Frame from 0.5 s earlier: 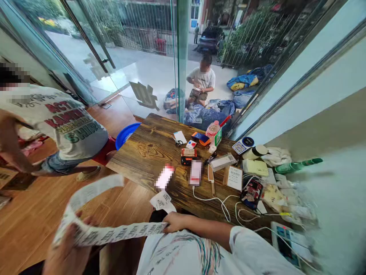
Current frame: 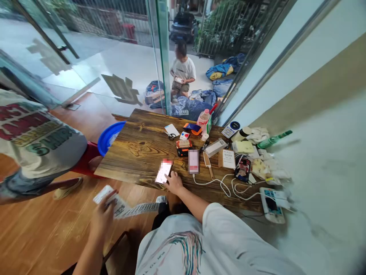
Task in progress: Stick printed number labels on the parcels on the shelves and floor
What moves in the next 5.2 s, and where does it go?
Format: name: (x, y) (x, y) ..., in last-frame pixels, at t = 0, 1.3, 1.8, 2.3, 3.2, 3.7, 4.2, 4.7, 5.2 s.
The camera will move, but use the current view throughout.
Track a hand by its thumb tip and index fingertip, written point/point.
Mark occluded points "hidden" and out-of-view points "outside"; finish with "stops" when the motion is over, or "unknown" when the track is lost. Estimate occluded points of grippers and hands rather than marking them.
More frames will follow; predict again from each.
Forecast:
strip of printed number labels: hidden hidden hidden (167, 193) (169, 192) (179, 192) (191, 192) (191, 193) (189, 194)
smartphone with red and white screen: (164, 172) hidden hidden (171, 167) (172, 166) (179, 168) (187, 171) stops
smartphone with pink screen: (193, 161) (193, 161) (193, 161) (193, 161) (193, 161) (199, 160) (203, 159) stops
white charging cable: (217, 182) (217, 182) (223, 182) (221, 180) (219, 181) (220, 182) (223, 181) stops
right hand: (164, 184)/(165, 177) (246, 166)/(246, 165) (244, 184)/(240, 183) (239, 184)/(236, 182) (199, 173)/(199, 173) (202, 172)/(199, 174) (201, 178)/(198, 176) (200, 182)/(198, 182) (197, 182)/(194, 182)

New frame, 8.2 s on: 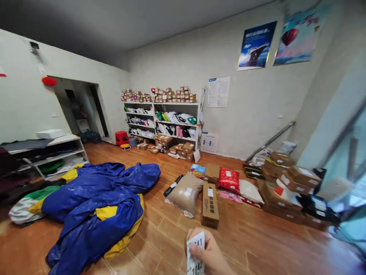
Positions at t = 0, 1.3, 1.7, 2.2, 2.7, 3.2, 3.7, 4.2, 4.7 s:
strip of printed number labels: (196, 256) (160, 128) (154, 124) (148, 120) (144, 118) (144, 112) stops
number label 7041: (197, 242) hidden hidden hidden hidden (143, 113) (147, 112) stops
right hand: (191, 248)/(191, 248) (161, 127)/(161, 130) unknown

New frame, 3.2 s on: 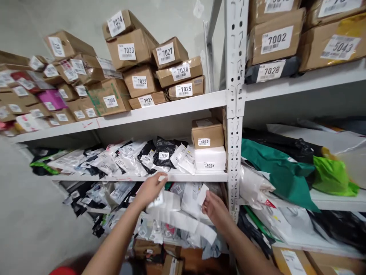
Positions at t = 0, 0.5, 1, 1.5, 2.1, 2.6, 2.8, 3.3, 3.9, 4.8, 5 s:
strip of printed number labels: (174, 212) (158, 181) (155, 182) (166, 181) (178, 187) (178, 190) (177, 190) (174, 178) (172, 189) (171, 226) (187, 229)
number label 7041: (156, 199) (164, 165) (166, 167) (177, 160) stops
number label 7042: hidden hidden hidden hidden (183, 189) (184, 185) (184, 184) (184, 164) (189, 161) (186, 163) (186, 163)
number label 7022: hidden hidden hidden hidden hidden hidden hidden (177, 169) (176, 182) hidden hidden
number label 7023: hidden hidden hidden hidden hidden hidden hidden (174, 178) (171, 191) hidden hidden
left hand: (168, 179)/(168, 179) (168, 157)/(163, 160) (168, 157)/(163, 161) (166, 174)/(162, 179) (181, 182)/(181, 171) (182, 179)/(183, 180) (181, 177)/(182, 180) (173, 176)/(167, 182) (174, 179)/(170, 184) (172, 211)/(175, 218) (179, 205)/(179, 206)
right hand: (205, 191)/(201, 196) (175, 159)/(175, 156) (165, 164)/(166, 159) (163, 182)/(168, 175) (187, 177)/(188, 176) (186, 178)/(186, 180) (184, 178)/(186, 178) (180, 160)/(181, 161) (185, 159)/(186, 159) (177, 214)/(176, 216) (193, 220)/(192, 220)

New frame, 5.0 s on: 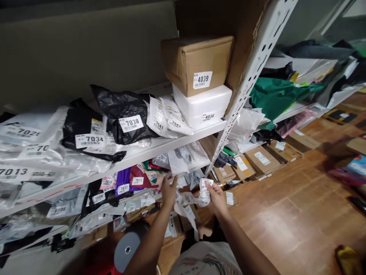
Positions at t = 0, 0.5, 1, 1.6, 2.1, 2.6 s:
strip of printed number labels: (203, 195) (185, 167) (182, 163) (183, 161) (185, 166) (184, 171)
number label 7021: hidden hidden hidden hidden (175, 170) (168, 155)
number label 7023: hidden hidden hidden hidden (185, 162) (185, 169)
left hand: (177, 176)/(176, 176) (179, 168)/(177, 164) (181, 166)/(176, 160) (183, 165)/(176, 157) (181, 168)/(177, 166) (180, 167)/(176, 164)
right hand: (206, 184)/(203, 183) (192, 160)/(190, 162) unknown

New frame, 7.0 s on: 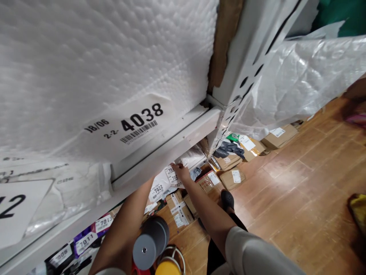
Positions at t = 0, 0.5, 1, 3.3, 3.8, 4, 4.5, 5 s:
strip of printed number labels: (174, 177) (182, 189) (189, 169) hidden (222, 226) (212, 217) (192, 200) (184, 204)
number label 7023: hidden hidden hidden hidden (221, 219) (210, 211) (188, 197) (179, 202)
right hand: (171, 165)/(176, 170) (182, 185)/(186, 185) (189, 159)/(191, 165) unknown

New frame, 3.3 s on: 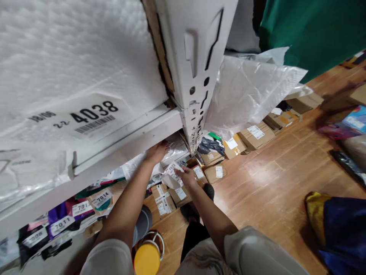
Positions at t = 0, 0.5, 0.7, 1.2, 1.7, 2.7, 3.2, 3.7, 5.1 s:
strip of printed number labels: hidden (191, 212) (186, 205) (174, 190) (166, 194) (155, 197) (155, 197) (162, 198) (168, 183)
number label 7023: hidden (191, 206) (185, 200) (171, 188) (162, 191) (150, 189) (149, 189) hidden (150, 189)
left hand: (169, 148)/(169, 146) (188, 206)/(185, 194) (172, 200)/(172, 197) (161, 183)/(153, 185) (156, 186)/(155, 186) (149, 190)/(148, 188) (148, 189)/(148, 189) (148, 190)/(148, 185) (165, 177)/(163, 175)

